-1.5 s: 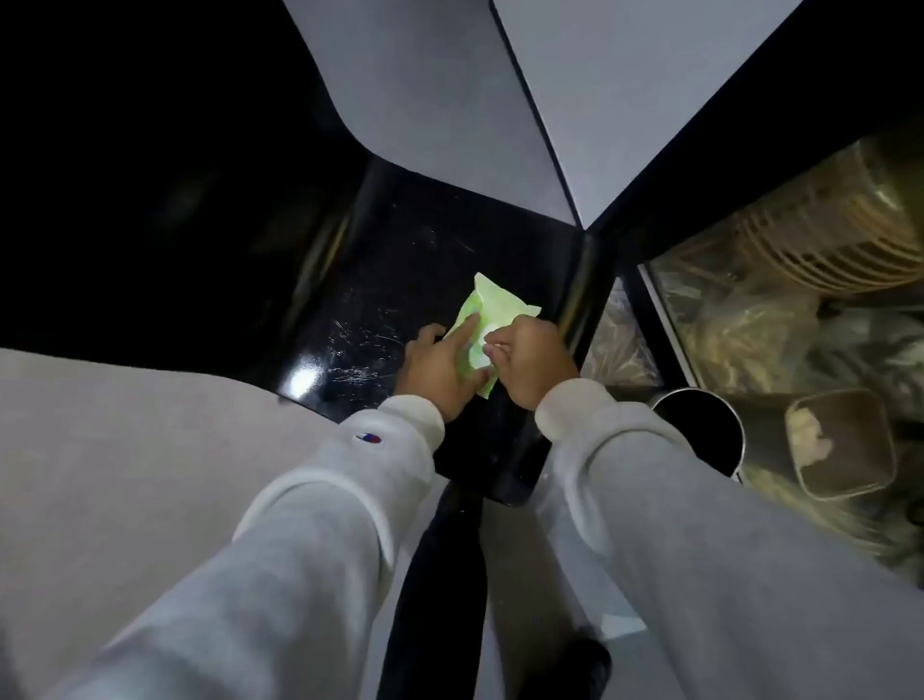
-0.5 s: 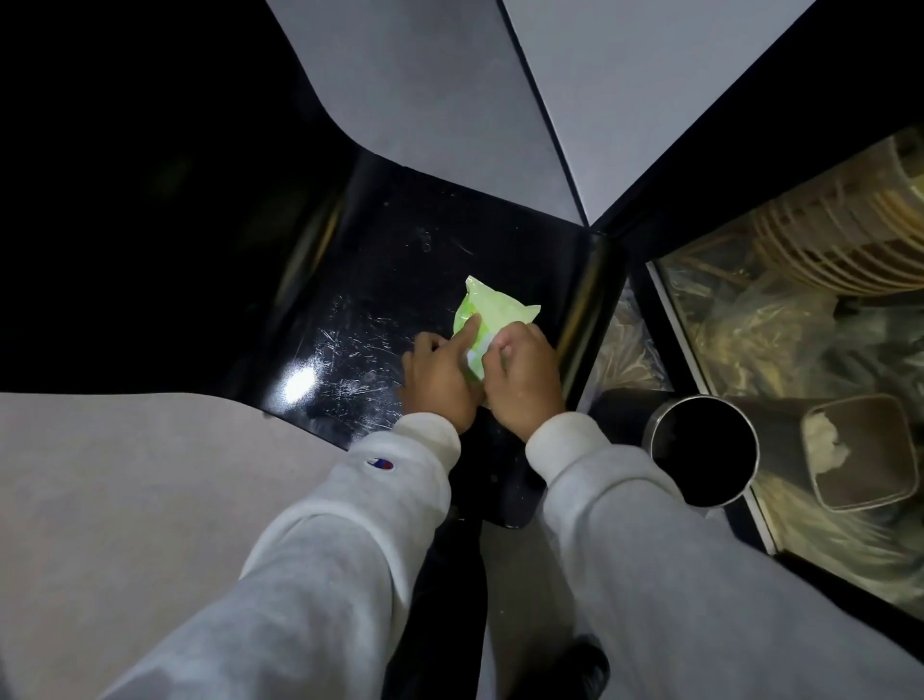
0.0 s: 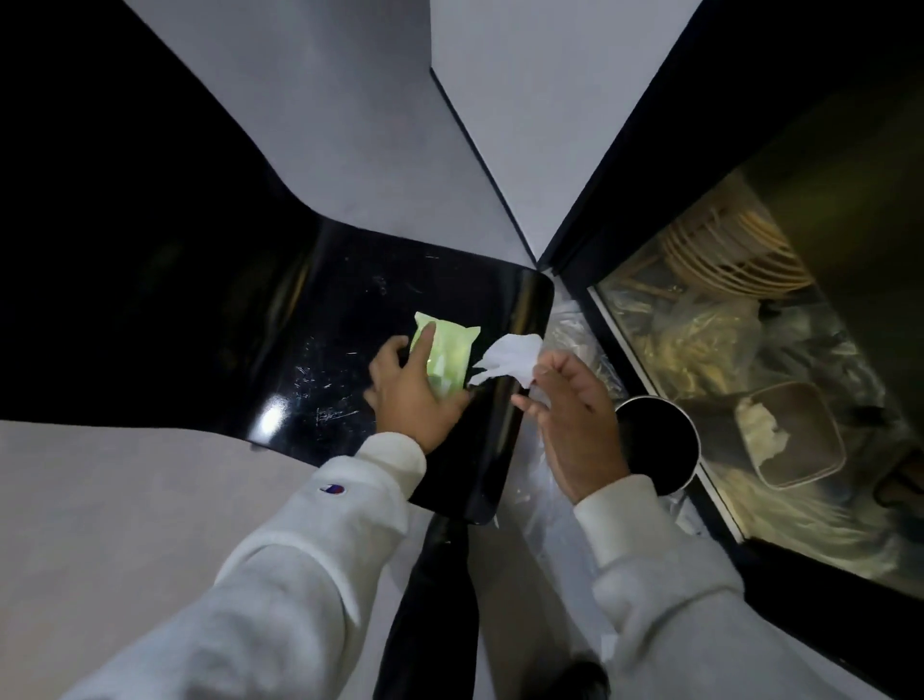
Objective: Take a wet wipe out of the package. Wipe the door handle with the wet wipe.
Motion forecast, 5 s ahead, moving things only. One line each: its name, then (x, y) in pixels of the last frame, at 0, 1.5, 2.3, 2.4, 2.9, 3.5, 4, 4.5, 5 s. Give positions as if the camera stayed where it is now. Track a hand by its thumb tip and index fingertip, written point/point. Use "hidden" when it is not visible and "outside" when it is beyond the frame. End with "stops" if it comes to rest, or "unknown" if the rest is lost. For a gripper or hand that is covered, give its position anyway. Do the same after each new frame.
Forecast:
white wet wipe: (510, 358) hidden outside outside hidden hidden hidden hidden hidden
green wet wipe package: (443, 355) (507, 406) stops

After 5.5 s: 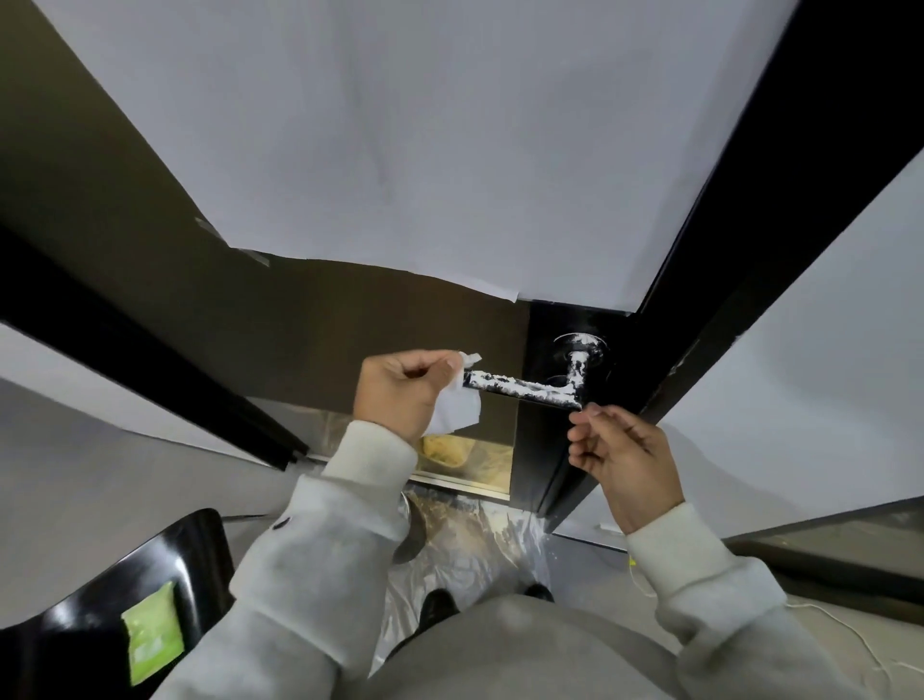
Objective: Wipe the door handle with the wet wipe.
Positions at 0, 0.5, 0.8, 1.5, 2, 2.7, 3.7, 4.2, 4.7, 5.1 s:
white wet wipe: (455, 398) (453, 398) (460, 390) (474, 387) (459, 398) (442, 398) (441, 404) (469, 378) (450, 452) (488, 465)
left hand: (458, 357)/(461, 351) (443, 350)/(447, 362) (454, 374)/(449, 355) (476, 370)/(477, 359) (473, 358)/(478, 366) (459, 368)/(467, 366) (444, 377)/(444, 376) (471, 354)/(475, 363) (448, 429)/(461, 423) (471, 418)/(499, 438)
right hand: (585, 408)/(569, 420) (586, 407)/(570, 420) (586, 409)/(568, 422) (595, 409)/(576, 427) (597, 411)/(578, 426) (598, 411)/(585, 397) (586, 396)/(571, 392) (574, 408)/(559, 403) (519, 438)/(511, 440) (503, 440)/(503, 446)

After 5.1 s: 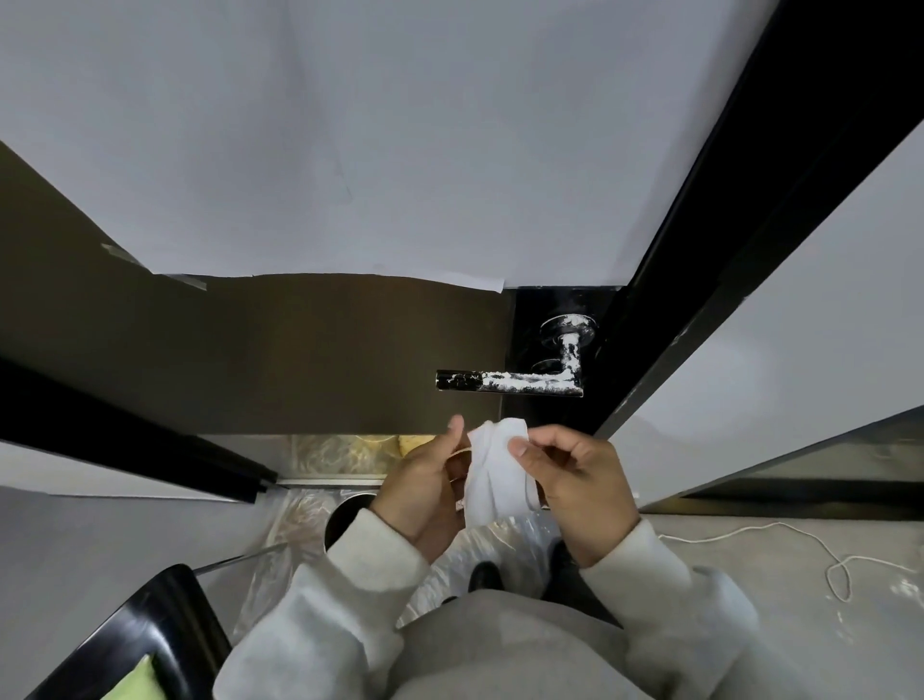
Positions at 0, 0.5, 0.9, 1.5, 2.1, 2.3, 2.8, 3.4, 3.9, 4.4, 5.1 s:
white wet wipe: (498, 471) (507, 472) (519, 474) (521, 425) (477, 377) (480, 396) (471, 388) (488, 434) (490, 419) (502, 389) (498, 430)
left hand: (470, 424)/(502, 439) (484, 432)/(497, 441) (479, 432)/(490, 442) (411, 375)/(429, 371) (429, 372)/(454, 367) (437, 377)/(457, 363) stops
right hand: (509, 442)/(511, 448) (520, 434)/(525, 445) (537, 441)/(544, 451) (504, 422)/(508, 408) (510, 408)/(491, 381) (511, 427)/(487, 397) (495, 396)/(482, 378) (480, 395)/(485, 393) (483, 394)/(488, 378) (512, 385)/(506, 363) (498, 425)/(492, 409)

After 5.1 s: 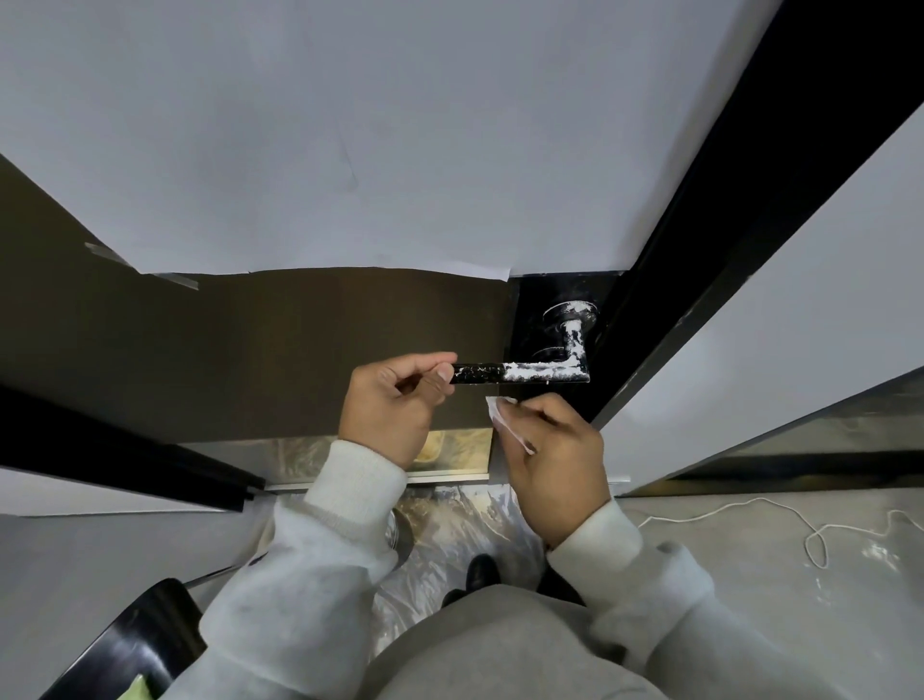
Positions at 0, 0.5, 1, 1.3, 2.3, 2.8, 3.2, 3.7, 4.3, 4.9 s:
white wet wipe: (504, 419) (497, 428) (488, 425) (520, 404) (490, 375) (483, 394) (492, 407) (452, 416) (460, 423) (480, 440)
right hand: (503, 413)/(496, 398) (489, 397)/(473, 388) (482, 385)/(475, 395) (510, 393)/(510, 392) (521, 396)/(514, 392) (499, 401)/(501, 409) (505, 409)/(504, 418) (475, 391)/(480, 388) (481, 394)/(484, 392) (498, 412)/(499, 408)

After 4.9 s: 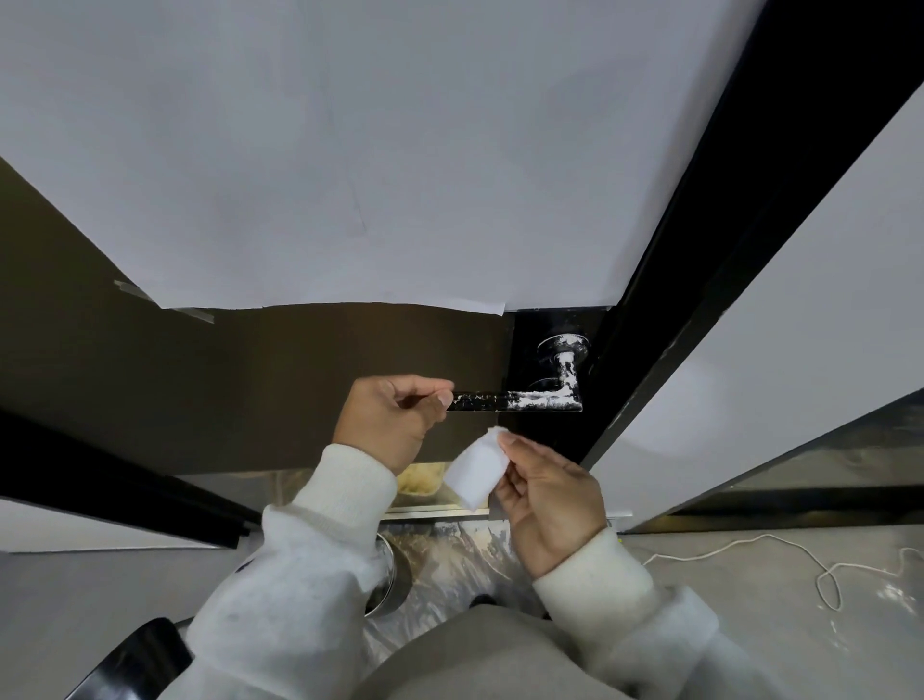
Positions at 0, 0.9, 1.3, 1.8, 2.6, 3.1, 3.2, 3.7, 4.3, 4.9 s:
white wet wipe: (478, 468) (442, 470) (449, 460) (461, 461) (504, 407) (519, 431) (521, 430) (505, 422) (516, 450) (526, 440)
left hand: (448, 394)/(456, 387) (441, 394)/(454, 381) (430, 391)/(457, 382) (443, 377)/(462, 385) (482, 399)/(488, 391) stops
right hand: (496, 440)/(496, 436) (459, 435)/(460, 434) (468, 428)/(469, 428) (481, 425)/(479, 418) (518, 415)/(514, 412) (502, 392)/(501, 394) (497, 395)/(499, 397) (521, 404)/(515, 392) (524, 431)/(518, 420) (536, 426)/(537, 428)

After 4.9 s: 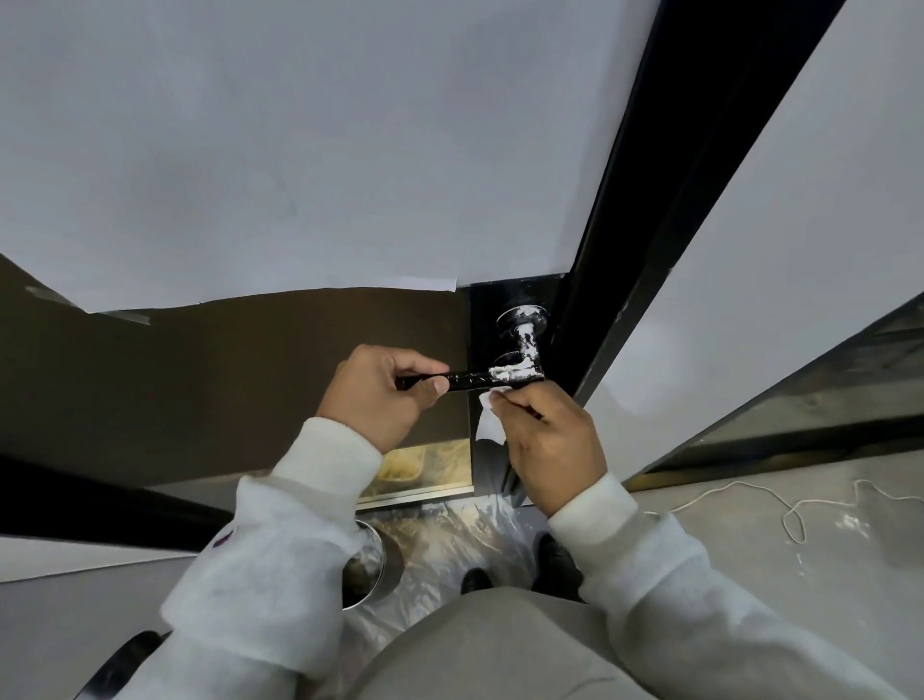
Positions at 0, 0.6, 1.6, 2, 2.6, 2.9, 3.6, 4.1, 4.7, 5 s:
white wet wipe: (491, 416) (445, 410) (492, 397) (491, 394) (522, 420) (510, 384) (526, 384) (511, 390) (508, 378) (516, 389)
left hand: (444, 380)/(450, 372) (442, 380)/(448, 369) (446, 379)/(451, 374) (442, 380)/(451, 371) (439, 376)/(451, 365) (461, 378)/(479, 363) (459, 376)/(476, 354) (457, 375)/(476, 355) (456, 380)/(480, 367) (459, 378)/(475, 355)
right hand: (499, 401)/(501, 402) (472, 402)/(479, 390) (496, 380)/(501, 395) (492, 374)/(486, 371) (516, 395)/(506, 392) (512, 378)/(504, 365) (540, 368)/(527, 361) (536, 372)/(543, 357) (532, 361)/(531, 371) (541, 367)/(541, 361)

